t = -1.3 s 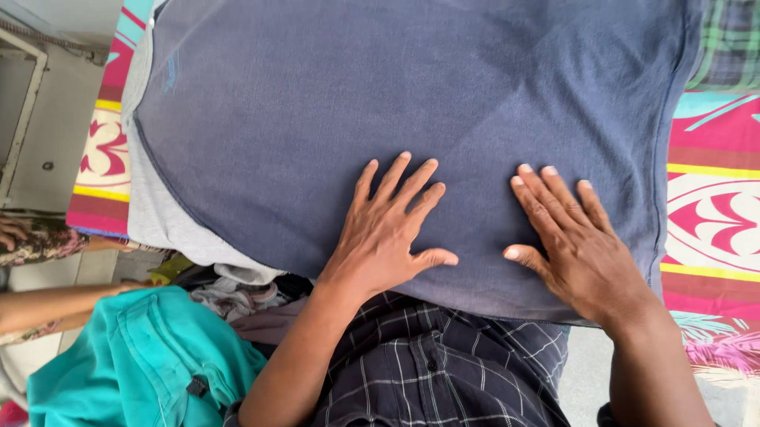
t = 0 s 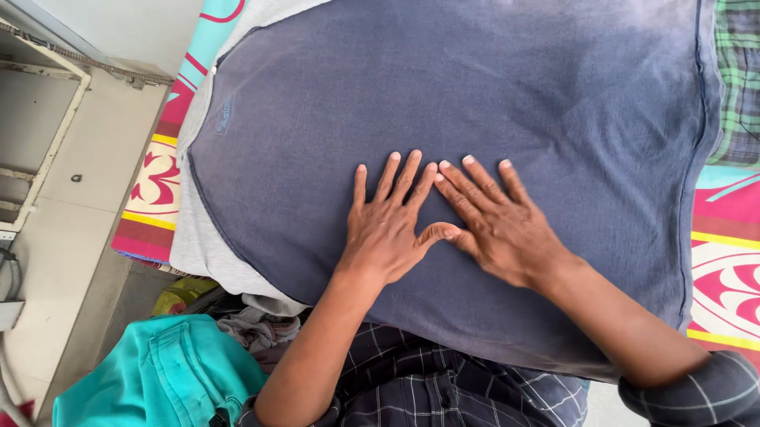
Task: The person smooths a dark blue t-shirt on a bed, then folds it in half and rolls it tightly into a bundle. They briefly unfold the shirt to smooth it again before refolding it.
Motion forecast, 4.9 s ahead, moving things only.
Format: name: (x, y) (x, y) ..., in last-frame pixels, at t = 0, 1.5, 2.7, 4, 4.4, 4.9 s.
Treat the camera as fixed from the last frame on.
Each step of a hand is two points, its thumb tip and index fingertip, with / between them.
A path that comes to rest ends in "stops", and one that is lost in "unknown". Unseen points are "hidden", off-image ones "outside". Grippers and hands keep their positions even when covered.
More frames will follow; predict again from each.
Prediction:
dark blue t-shirt with grey sleeves: (439, 160) (368, 137) (450, 167) (373, 191) (370, 189) (365, 187)
left hand: (455, 228)/(433, 164) (399, 199)/(374, 141) (431, 222)/(415, 170) (421, 204)/(419, 159) (412, 200)/(409, 196) (430, 223)/(415, 202)
right hand: (444, 235)/(437, 179) (367, 59)/(360, 21) (728, 69)/(737, 103) (432, 207)/(428, 165) (421, 215)/(418, 169) (409, 217)/(410, 173)

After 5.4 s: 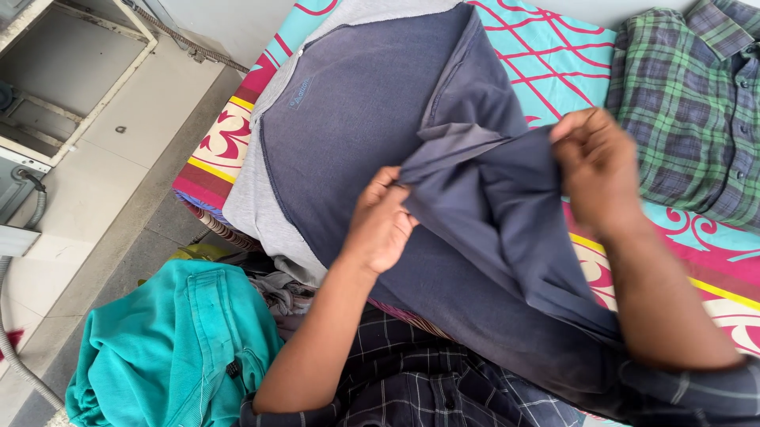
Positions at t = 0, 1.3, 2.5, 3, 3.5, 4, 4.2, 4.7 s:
dark blue t-shirt with grey sleeves: (427, 184) (432, 186) (452, 213) (443, 213) (442, 212) (450, 218) (445, 223) (446, 227)
left hand: (412, 182)/(410, 175) (398, 194)/(389, 185) (400, 127)/(423, 122) (453, 181)/(411, 160) (401, 138)/(414, 144) (420, 159)/(423, 150) (383, 142)/(400, 134) (408, 163)/(407, 149)
right hand: (558, 145)/(557, 135) (566, 131)/(567, 92) (494, 168)/(509, 114) (439, 190)/(450, 152) (442, 179)/(472, 125) (466, 153)/(476, 146) (461, 189)/(458, 145) (447, 187)/(445, 158)

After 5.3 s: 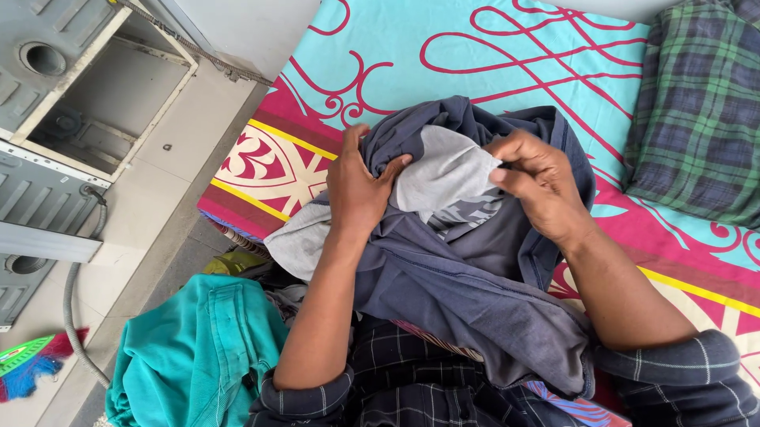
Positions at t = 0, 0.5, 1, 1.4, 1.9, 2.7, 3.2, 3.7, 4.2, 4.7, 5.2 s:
left hand: (408, 150)/(365, 122) (389, 138)/(339, 103) (462, 165)/(459, 161) (417, 136)/(415, 145) (484, 176)/(469, 171) (462, 180)/(439, 194) (449, 240)/(415, 179) (425, 242)/(409, 195) (412, 203)/(440, 163) (457, 201)/(446, 207) (429, 183)/(415, 200)
right hand: (491, 176)/(487, 170) (585, 98)/(578, 116) (526, 151)/(527, 110) (532, 140)/(525, 142) (503, 158)/(515, 130) (500, 228)/(489, 204) (445, 206)/(446, 195) (468, 240)/(465, 243) (461, 229)/(454, 168) (447, 207)/(447, 162) (466, 212)/(443, 159)

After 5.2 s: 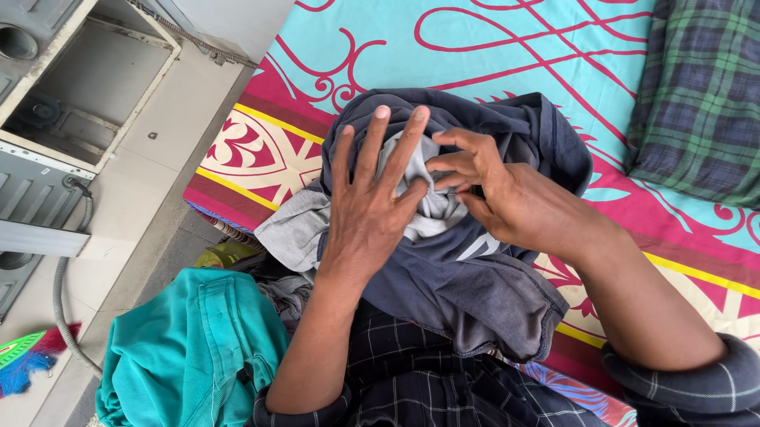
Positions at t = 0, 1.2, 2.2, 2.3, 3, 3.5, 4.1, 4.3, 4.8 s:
left hand: (426, 169)/(411, 187) (423, 212)/(399, 149) (430, 174)/(405, 136) (436, 184)/(406, 139) (418, 152)/(408, 186) (390, 151)/(385, 181) (437, 170)/(436, 189) (415, 162)/(403, 198) (406, 166)/(432, 161)
right hand: (464, 199)/(440, 142) (507, 168)/(434, 153) (479, 149)/(472, 159) (513, 122)/(501, 145) (461, 208)/(462, 165) (474, 162)/(480, 168) (457, 189)/(460, 186) (480, 204)/(504, 197) (466, 229)/(447, 183)

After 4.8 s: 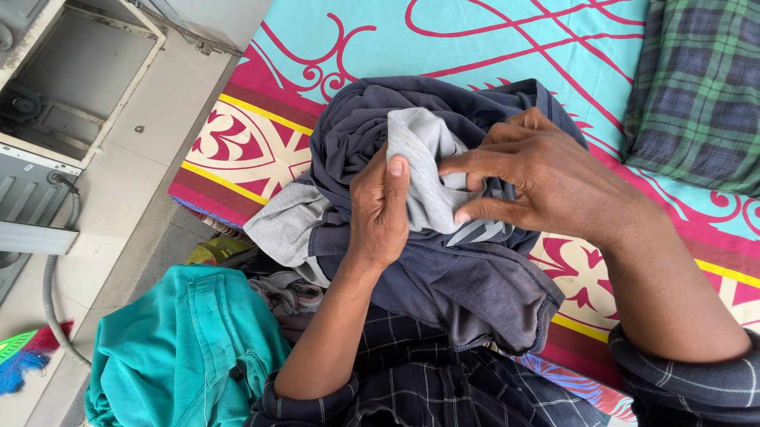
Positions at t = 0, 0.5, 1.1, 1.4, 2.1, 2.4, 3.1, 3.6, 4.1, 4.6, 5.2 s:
dark blue t-shirt with grey sleeves: (430, 213) (447, 194) (441, 180) (436, 176) (441, 186) (437, 203) (435, 181) (435, 194) (447, 188) (450, 194) (436, 194)
left hand: (397, 159)/(425, 154) (455, 219)/(411, 120) (396, 284)/(418, 204) (377, 222)/(392, 210) (412, 213)/(401, 214) (379, 189)/(380, 166) (341, 198)/(330, 203) (407, 197)/(358, 147) (335, 167)/(357, 149) (378, 185)/(372, 165) (393, 210)/(380, 167)
right hand: (460, 224)/(441, 176) (579, 22)/(578, 21) (477, 324)/(450, 232) (496, 276)/(495, 266) (460, 359)/(430, 299) (472, 203)/(435, 176) (409, 223)/(374, 189) (437, 158)/(447, 133) (525, 97)/(550, 37) (517, 144)/(498, 88) (425, 206)/(413, 184)

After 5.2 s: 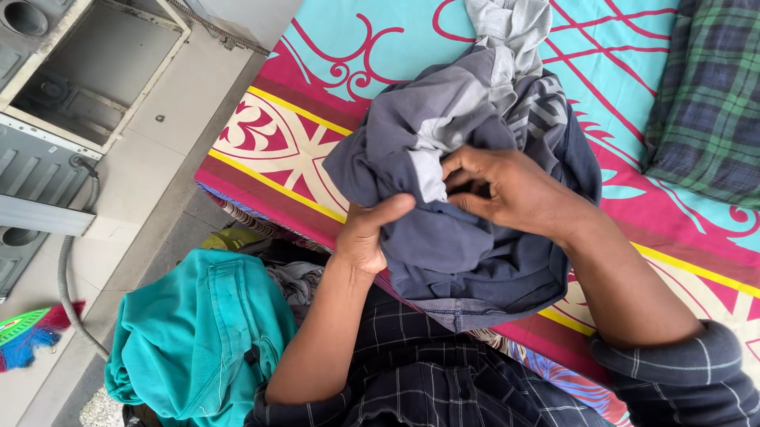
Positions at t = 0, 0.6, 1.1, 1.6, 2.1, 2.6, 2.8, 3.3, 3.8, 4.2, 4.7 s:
dark blue t-shirt with grey sleeves: (457, 190) (457, 191) (461, 184) (458, 191) (460, 190) (461, 196) (462, 194) (462, 203) (459, 193) (460, 184) (497, 176)
left hand: (414, 204)/(402, 162) (400, 193)/(384, 167) (382, 182)/(395, 170) (411, 207)/(401, 176) (419, 198)/(409, 169) (398, 175)/(380, 131) (389, 187)/(353, 172) (426, 187)/(418, 145) (285, 193)/(283, 145) (239, 133)/(189, 122) (380, 107)/(383, 118)
right hand: (447, 200)/(436, 178) (488, 165)/(485, 166) (443, 202)/(424, 187) (443, 180)/(445, 91) (425, 201)/(443, 98) (551, 111)/(577, 50) (604, 61)/(663, 32) (468, 207)/(443, 143) (506, 125)/(504, 93) (539, 129)/(544, 90) (655, 89)/(686, 32)

